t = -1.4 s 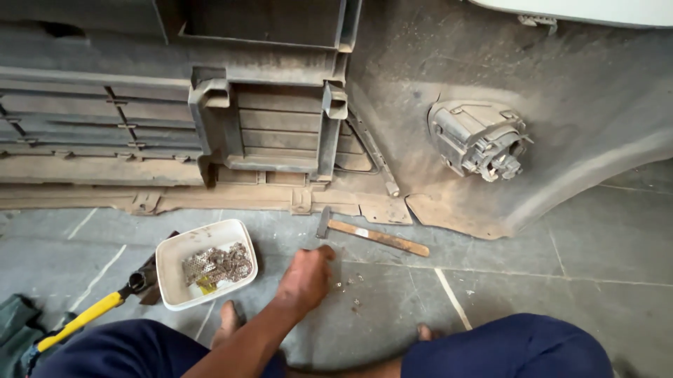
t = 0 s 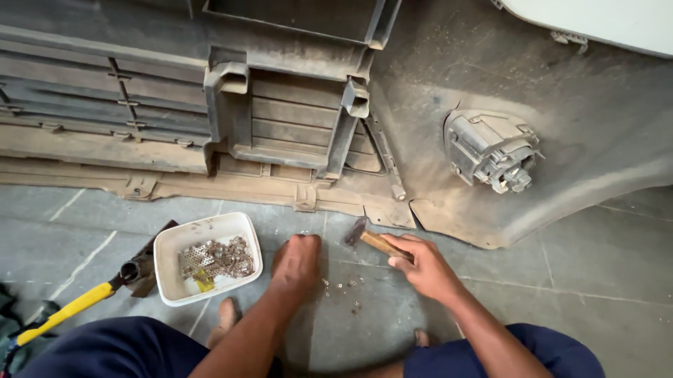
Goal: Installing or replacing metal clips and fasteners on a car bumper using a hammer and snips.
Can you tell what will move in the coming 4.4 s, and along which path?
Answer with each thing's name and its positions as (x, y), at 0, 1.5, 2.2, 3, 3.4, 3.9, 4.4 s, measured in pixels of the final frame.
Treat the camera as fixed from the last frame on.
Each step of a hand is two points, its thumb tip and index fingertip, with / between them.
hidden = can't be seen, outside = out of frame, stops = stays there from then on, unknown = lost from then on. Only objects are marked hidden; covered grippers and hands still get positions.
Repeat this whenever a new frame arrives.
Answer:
wooden-handled hammer: (387, 248) (407, 260) (395, 253) (397, 256) (392, 261) (403, 245) (407, 254)
small metal mesh clip: (325, 282) (325, 282) (325, 282) (325, 282) (325, 282) (328, 282) (332, 242)
left hand: (313, 253)/(315, 250) (339, 246)/(341, 245) (332, 244)/(326, 243) (324, 241)/(317, 241) (317, 256)/(308, 254) (317, 276)/(327, 273) (319, 255)/(328, 252)
right hand: (391, 263)/(383, 233) (401, 267)/(392, 245) (387, 259)/(380, 237) (389, 263)/(381, 239) (391, 271)/(374, 244) (394, 254)/(392, 228) (398, 258)/(389, 234)

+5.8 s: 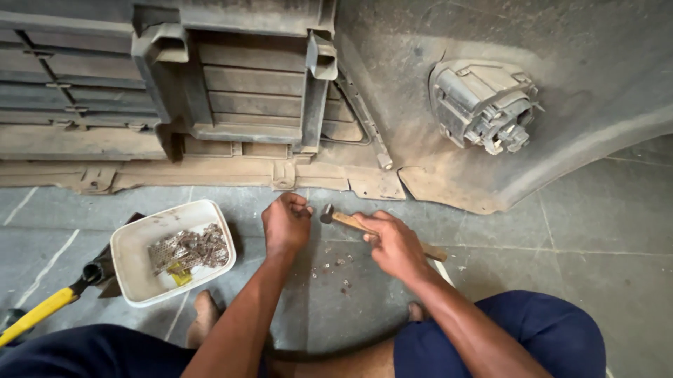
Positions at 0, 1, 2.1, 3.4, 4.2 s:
wooden-handled hammer: (376, 232) (386, 233) (398, 224) (379, 243) (382, 229)
left hand: (306, 211)/(301, 205) (309, 211)/(299, 207) (333, 244)/(340, 237) (294, 206)/(302, 204) (310, 219)/(314, 215)
right hand: (372, 238)/(356, 213) (383, 242)/(367, 216) (388, 228)/(381, 202) (370, 249)/(347, 232) (372, 241)/(366, 213)

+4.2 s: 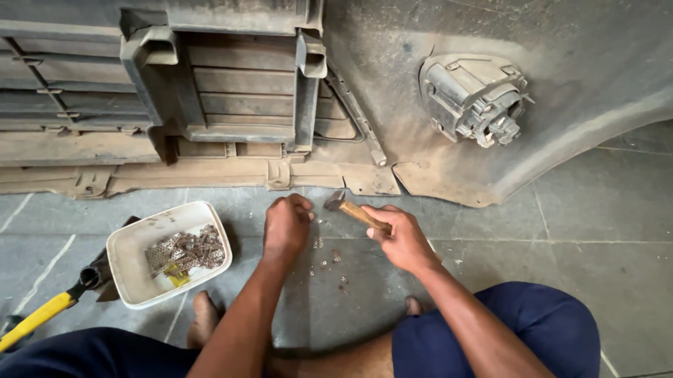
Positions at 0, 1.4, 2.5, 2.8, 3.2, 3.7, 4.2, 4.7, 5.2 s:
wooden-handled hammer: (376, 224) (390, 223) (386, 231) (406, 218) (411, 218) (410, 219) (390, 228) (387, 230) (380, 234)
left hand: (305, 215)/(308, 211) (300, 209)/(301, 205) (294, 207)/(296, 202) (310, 231)/(332, 216) (301, 265)/(309, 261) (339, 275)/(344, 271) (313, 226)/(314, 221) (314, 219)/(312, 218) (300, 207)/(298, 207)
right hand: (366, 235)/(360, 208) (380, 229)/(369, 207) (378, 237)/(366, 215) (393, 222)/(386, 196) (397, 218)/(390, 193) (395, 218)/(387, 194) (381, 230)/(366, 208) (373, 234)/(361, 210) (370, 242)/(351, 220)

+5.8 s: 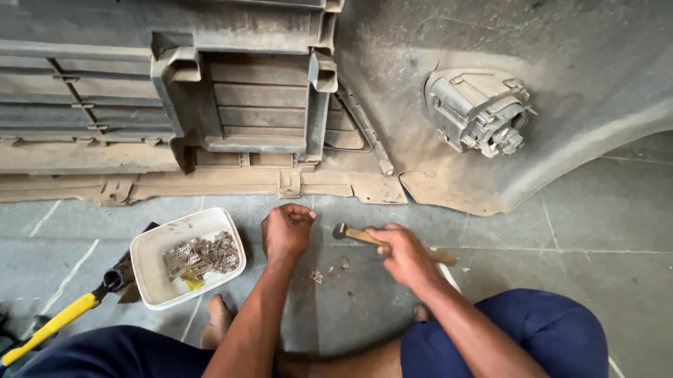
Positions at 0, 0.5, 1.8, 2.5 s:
wooden-handled hammer: (391, 245) (393, 246) (409, 237) (395, 246)
left hand: (311, 217)/(308, 217) (308, 218)/(307, 218) (336, 273)/(339, 272) (318, 232)/(320, 232)
right hand: (383, 250)/(367, 227) (384, 252)/(370, 232) (393, 237)/(388, 215) (382, 248)/(372, 228)

